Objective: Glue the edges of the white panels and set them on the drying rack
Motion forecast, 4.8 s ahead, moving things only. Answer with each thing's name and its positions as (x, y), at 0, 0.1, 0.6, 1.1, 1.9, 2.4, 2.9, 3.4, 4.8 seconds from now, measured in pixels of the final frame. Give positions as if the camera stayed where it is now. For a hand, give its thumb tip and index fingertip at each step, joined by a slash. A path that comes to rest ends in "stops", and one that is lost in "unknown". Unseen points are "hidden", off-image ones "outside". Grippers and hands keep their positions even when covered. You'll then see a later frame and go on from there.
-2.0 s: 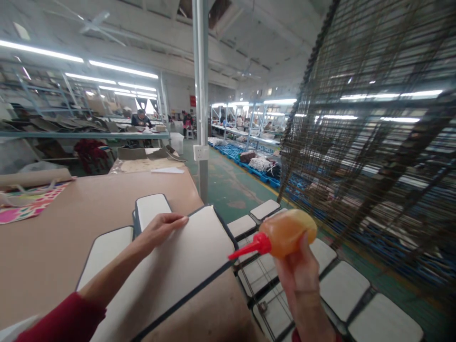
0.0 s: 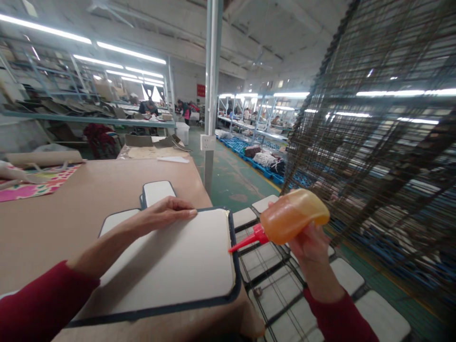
glue bottle with red nozzle: (291, 217) (291, 217) (290, 222) (291, 220) (281, 208) (280, 206) (276, 210) (280, 213) (298, 229)
white panel with dark trim: (167, 266) (167, 266) (163, 261) (162, 260) (182, 254) (182, 256) (181, 257) (185, 252) (206, 238)
left hand: (200, 214)/(191, 225) (199, 214)/(192, 224) (194, 210)/(190, 220) (187, 208)/(184, 214) (190, 207)/(185, 216) (190, 209)/(187, 216) (191, 208)/(188, 213) (198, 202)/(200, 204) (212, 184)/(217, 186)
right hand: (309, 218)/(298, 195) (310, 221)/(298, 196) (308, 224)/(294, 198) (307, 223)/(301, 201) (291, 209)/(295, 200) (290, 207)/(292, 199) (286, 210)/(286, 202) (292, 213)/(292, 202) (315, 232)/(306, 207)

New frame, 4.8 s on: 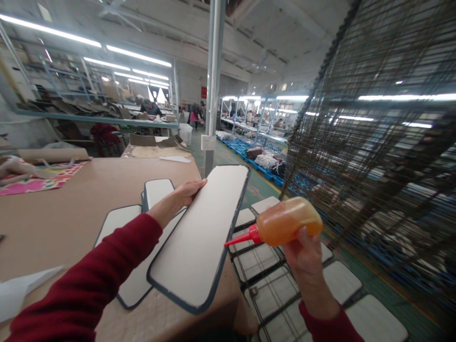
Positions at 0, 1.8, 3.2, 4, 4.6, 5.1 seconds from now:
glue bottle with red nozzle: (286, 222) (278, 229) (249, 235) (226, 237) (281, 207) (281, 212)
white panel with dark trim: (202, 233) (195, 209) hidden (199, 212) (164, 228) (162, 236)
left hand: (209, 182)/(215, 184) (182, 181)/(184, 178) unknown
right hand: (300, 224)/(295, 203) (287, 231)/(291, 217) (263, 229)/(251, 222) (240, 229)/(226, 226) (293, 207)/(291, 197) (292, 214)/(293, 195)

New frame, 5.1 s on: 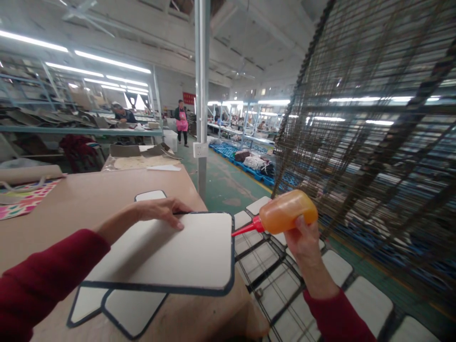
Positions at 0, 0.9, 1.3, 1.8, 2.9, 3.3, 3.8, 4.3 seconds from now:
glue bottle with red nozzle: (286, 213) (291, 224) (290, 227) (290, 227) (287, 228) (282, 228) (275, 230) (272, 232)
white panel with dark trim: (171, 253) (171, 252) (168, 251) (164, 252) (177, 259) (180, 260) (184, 257) (188, 255)
left hand: (182, 231)/(193, 226) (183, 231)/(200, 224) (181, 230)/(197, 223) (178, 229)/(193, 225) (184, 232)/(195, 227) (186, 233)/(195, 229) (192, 229)/(197, 228) (196, 223)/(200, 224)
right hand: (298, 214)/(294, 196) (309, 228)/(296, 201) (306, 231)/(296, 203) (304, 232)/(298, 206) (295, 233)/(303, 220) (288, 232)/(297, 220) (281, 232)/(287, 223) (280, 234)/(283, 223)

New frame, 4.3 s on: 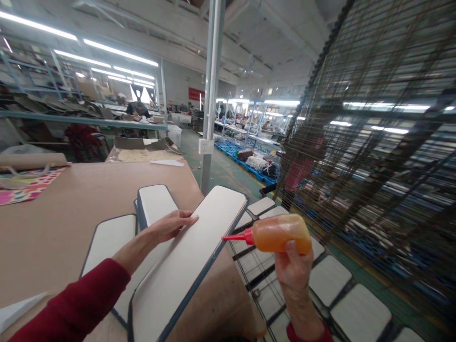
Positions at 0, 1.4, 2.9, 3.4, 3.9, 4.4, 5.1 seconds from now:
glue bottle with red nozzle: (279, 235) (268, 240) (256, 252) (254, 206) (247, 218) (257, 199) (245, 230)
white panel with dark trim: (191, 252) (199, 236) (189, 217) (190, 226) (188, 242) (189, 250) (180, 246)
left hand: (200, 221)/(203, 222) (208, 205)/(204, 208) (190, 193)/(186, 196) (193, 199)/(186, 202) (191, 215)/(199, 203) (195, 220)/(204, 210) (186, 217)/(193, 209)
right hand: (288, 238)/(290, 226) (275, 243)/(281, 224) (261, 256)/(270, 235) (263, 204)/(262, 198) (253, 222)/(265, 208) (263, 199)/(273, 191) (253, 230)/(257, 218)

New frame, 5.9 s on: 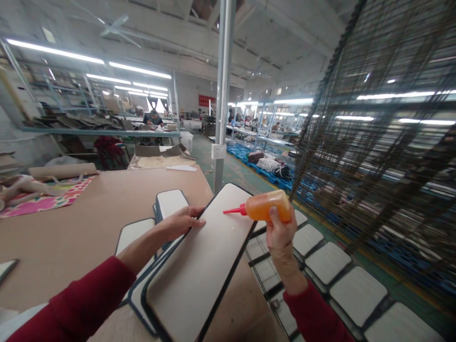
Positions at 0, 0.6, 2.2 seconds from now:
glue bottle with red nozzle: (266, 207) (296, 236) (273, 254)
white panel with dark trim: (203, 258) (198, 224) (204, 208)
left hand: (210, 226)/(218, 216) (186, 211)/(184, 203) (185, 203)/(186, 194)
right hand: (272, 209)/(280, 200) (311, 233)/(303, 223) (284, 257)/(282, 245)

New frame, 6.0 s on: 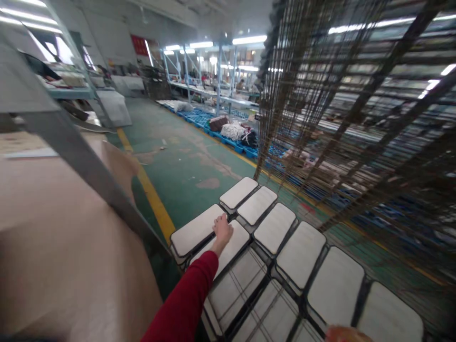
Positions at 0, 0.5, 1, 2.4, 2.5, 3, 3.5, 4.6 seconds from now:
white panel with dark trim: (222, 249) (209, 278) stops
left hand: (229, 225)/(226, 215) (92, 340)/(87, 287) outside unknown

